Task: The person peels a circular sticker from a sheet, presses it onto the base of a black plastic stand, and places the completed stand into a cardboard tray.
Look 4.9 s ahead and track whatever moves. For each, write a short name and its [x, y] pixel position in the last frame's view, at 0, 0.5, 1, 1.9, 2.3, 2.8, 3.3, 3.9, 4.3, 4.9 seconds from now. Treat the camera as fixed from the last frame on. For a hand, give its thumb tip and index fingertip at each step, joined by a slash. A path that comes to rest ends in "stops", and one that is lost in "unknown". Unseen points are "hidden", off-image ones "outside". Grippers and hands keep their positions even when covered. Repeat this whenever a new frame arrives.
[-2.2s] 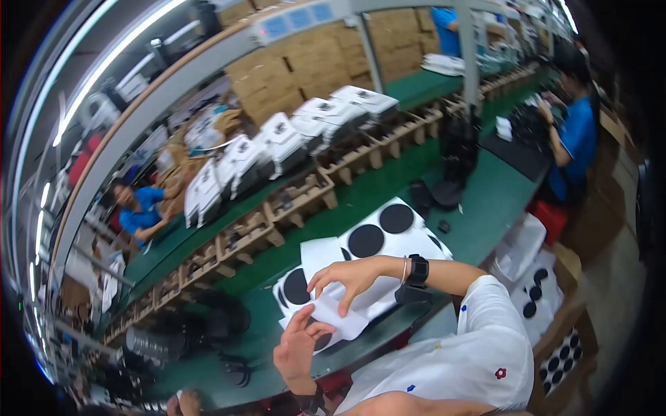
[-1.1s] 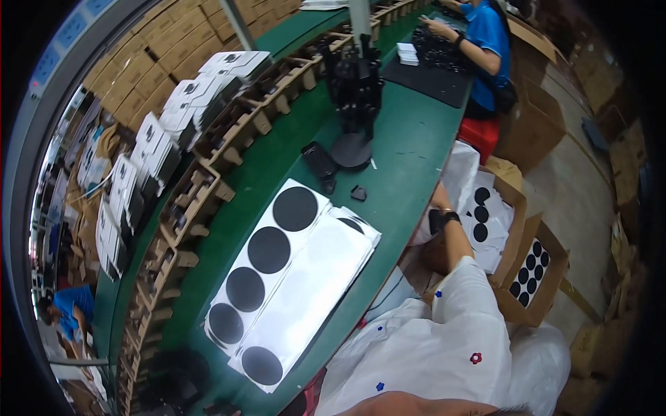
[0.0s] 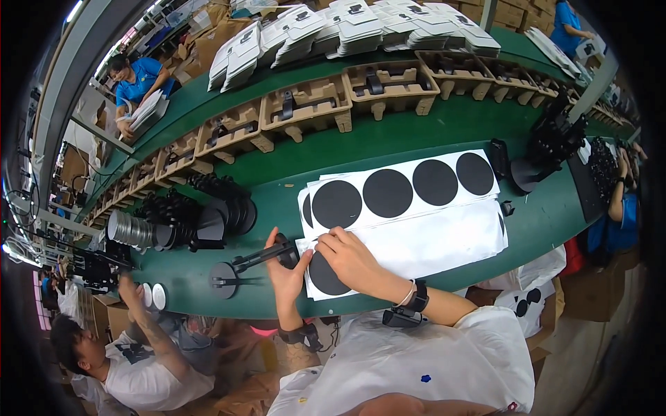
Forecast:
white backing sheet: [411, 248] [411, 248] [411, 248] [411, 248] [411, 248] [411, 248] [411, 248] [411, 248] [458, 241] hidden
black stand with round base: [283, 253] [275, 251] [310, 261] [327, 265] [330, 267] [331, 244] [354, 68] [406, 80] hidden hidden
round black sticker: [329, 272] [364, 269] [340, 247] [349, 244] [347, 245] [340, 228] [360, 72] hidden hidden hidden
left hand: [311, 254]/[278, 231] [303, 256]/[272, 232] [240, 272]/[290, 196] [301, 289]/[311, 197] [321, 294]/[309, 209] [310, 256]/[312, 201] [330, 270]/[355, 228] [231, 275]/[210, 271] [237, 237]/[221, 230] [239, 279]/[235, 264]
right hand: [330, 259]/[324, 248] [368, 250]/[380, 251] [372, 263]/[380, 258] [383, 259]/[393, 256] [371, 248]/[386, 237] [365, 262]/[361, 255] [371, 66]/[371, 50] [396, 107]/[414, 79] [461, 248]/[494, 220] [539, 255]/[545, 248]

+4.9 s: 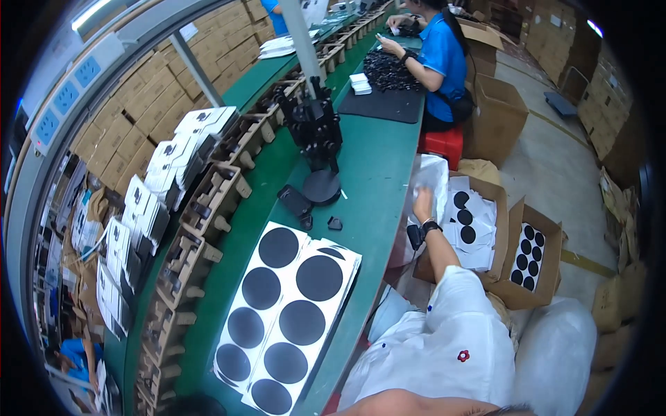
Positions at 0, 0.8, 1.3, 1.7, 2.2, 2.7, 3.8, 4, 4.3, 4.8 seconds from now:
black stand with round base: hidden [246, 395] [262, 384] [218, 405] outside outside outside outside stops
round black sticker: [318, 278] [327, 273] [343, 243] [324, 322] [304, 329] [300, 334] [288, 356] [285, 361] [271, 374] [268, 382]
left hand: outside [239, 415]/[217, 382] [253, 398]/[243, 366] [217, 403]/[212, 360] outside/[213, 374] outside/[212, 379] outside/[208, 401] outside/[209, 406] outside outside
right hand: [420, 200]/[419, 190] [307, 301]/[297, 298] [324, 247]/[327, 233] [291, 357]/[296, 342] [276, 371]/[279, 364] [267, 382]/[273, 372] [266, 387]/[268, 380] [262, 390]/[266, 381] [241, 390]/[253, 380] [221, 401]/[236, 404]

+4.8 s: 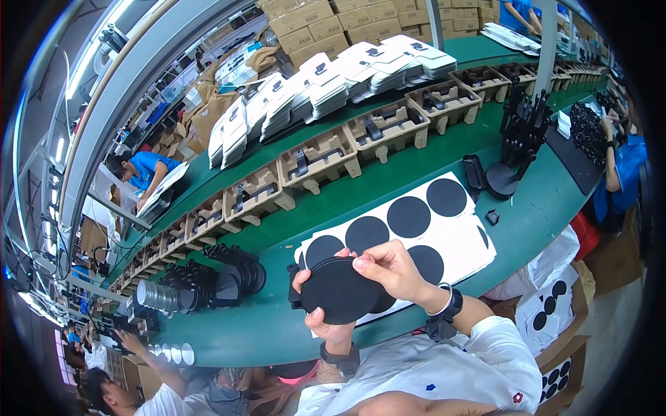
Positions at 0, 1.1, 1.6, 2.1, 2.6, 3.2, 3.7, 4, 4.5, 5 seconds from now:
black stand with round base: [334, 290] [321, 227] [343, 151] [375, 137] stops
round black sticker: [339, 290] [345, 216] hidden hidden hidden hidden hidden hidden hidden hidden
black stand with round base: hidden hidden hidden [233, 288] [291, 305] [354, 289] [366, 277] [376, 272] [362, 280] [344, 289]
round black sticker: [423, 265] [423, 265] [423, 265] [423, 265] [434, 270] [440, 277] [413, 253] [393, 271] [385, 275] [369, 282]
left hand: [315, 312]/[302, 267] [338, 277]/[321, 251] [233, 315]/[202, 318] [249, 309]/[241, 273] [289, 338]/[260, 287] [350, 303]/[332, 271] [324, 292]/[337, 246] [328, 295]/[354, 236] [319, 302]/[343, 239] [344, 299]/[330, 246]
right hand: [355, 265]/[358, 279] [367, 209]/[356, 194] [353, 136]/[355, 132] [391, 160]/[386, 140] [430, 274]/[416, 268] [443, 272]/[438, 263] [437, 259]/[448, 253] [422, 273]/[429, 268] [414, 282]/[421, 275] [394, 287]/[405, 279]

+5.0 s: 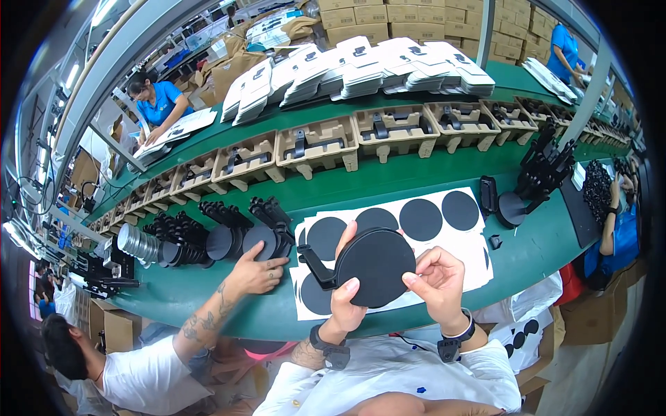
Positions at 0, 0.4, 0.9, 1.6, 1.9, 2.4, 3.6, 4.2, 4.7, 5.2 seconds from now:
black stand with round base: [368, 267] [342, 263] [333, 189] [353, 137] [362, 132] stops
round black sticker: [376, 268] [345, 261] [316, 192] hidden hidden hidden hidden hidden hidden hidden
black stand with round base: [260, 243] [260, 243] [260, 243] [260, 243] [260, 243] [260, 243] [312, 263] [324, 265] [316, 269] [301, 255]
round black sticker: [420, 219] [420, 219] [420, 219] [420, 219] [420, 219] [412, 221] [337, 274] [330, 271] [314, 276] [290, 256]
left hand: [356, 280]/[346, 220] [331, 273]/[327, 220] [366, 293]/[363, 239] outside outside [331, 270]/[334, 250] [255, 271]/[296, 219] [266, 272]/[319, 216] [298, 292]/[314, 222] [258, 262]/[292, 215]
right hand: [406, 277]/[418, 271] [403, 260]/[412, 252] [382, 188]/[376, 179] [363, 148]/[376, 139] [393, 179]/[384, 164] [413, 211]/[403, 207] [383, 270]/[395, 262] [372, 277]/[381, 272] [359, 273]/[371, 271] [346, 264]/[355, 240]

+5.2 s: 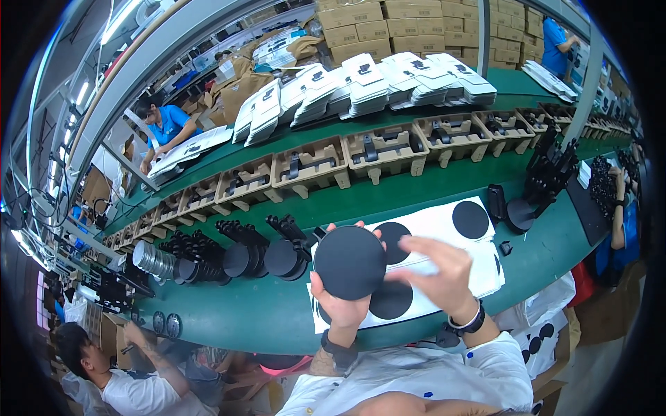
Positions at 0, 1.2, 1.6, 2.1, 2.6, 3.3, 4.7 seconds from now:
black stand with round base: [349, 264] [379, 136] [403, 133] [398, 136] stops
black stand with round base: [281, 258] [309, 242] [321, 237] [372, 236] [367, 242] [442, 242] [445, 236]
round black sticker: [470, 219] [470, 219] [470, 219] [465, 222] [512, 211] [404, 267] [379, 270]
left hand: [309, 272]/[336, 226] [320, 260]/[298, 230] [325, 247]/[297, 222] [337, 232]/[360, 221] [330, 241]/[356, 231] [376, 248]/[419, 212] [398, 268]/[405, 218]
right hand: [393, 269]/[402, 245] [373, 138]/[375, 131] [410, 162]/[405, 146] [491, 201]/[481, 198] [539, 200]/[540, 194] [456, 262]/[456, 254] [437, 256]/[450, 250]

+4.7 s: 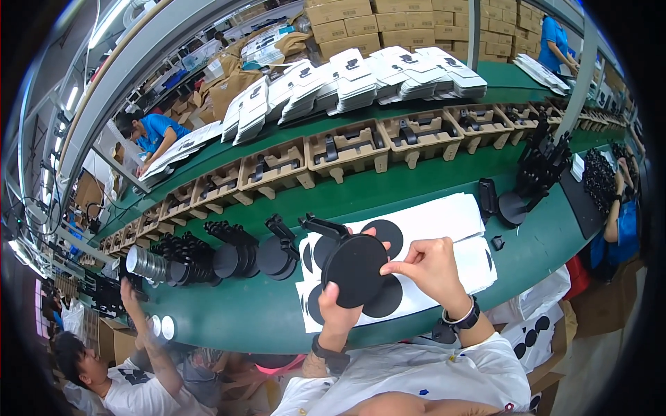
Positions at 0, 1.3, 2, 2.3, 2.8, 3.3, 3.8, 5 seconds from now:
black stand with round base: [353, 267] [294, 148] [309, 151] stops
black stand with round base: [275, 257] [272, 255] [263, 247] [258, 255] [298, 241] [324, 254] [339, 256] [360, 270]
round black sticker: [384, 237] [384, 237] [384, 237] [384, 237] [378, 243] [384, 242] [387, 244] [375, 271]
left hand: [336, 283]/[355, 230] [288, 266]/[267, 241] [278, 256]/[263, 238] [253, 259]/[253, 230] [307, 249]/[301, 234] [340, 269]/[329, 240] [352, 268]/[337, 241] [313, 266]/[355, 225]
right hand: [394, 267]/[408, 261] [307, 141]/[308, 133] [319, 158]/[324, 143] [335, 179]/[329, 165] [371, 239]/[352, 235] [378, 236]/[364, 233] [380, 238]/[368, 233] [404, 275]/[410, 273]

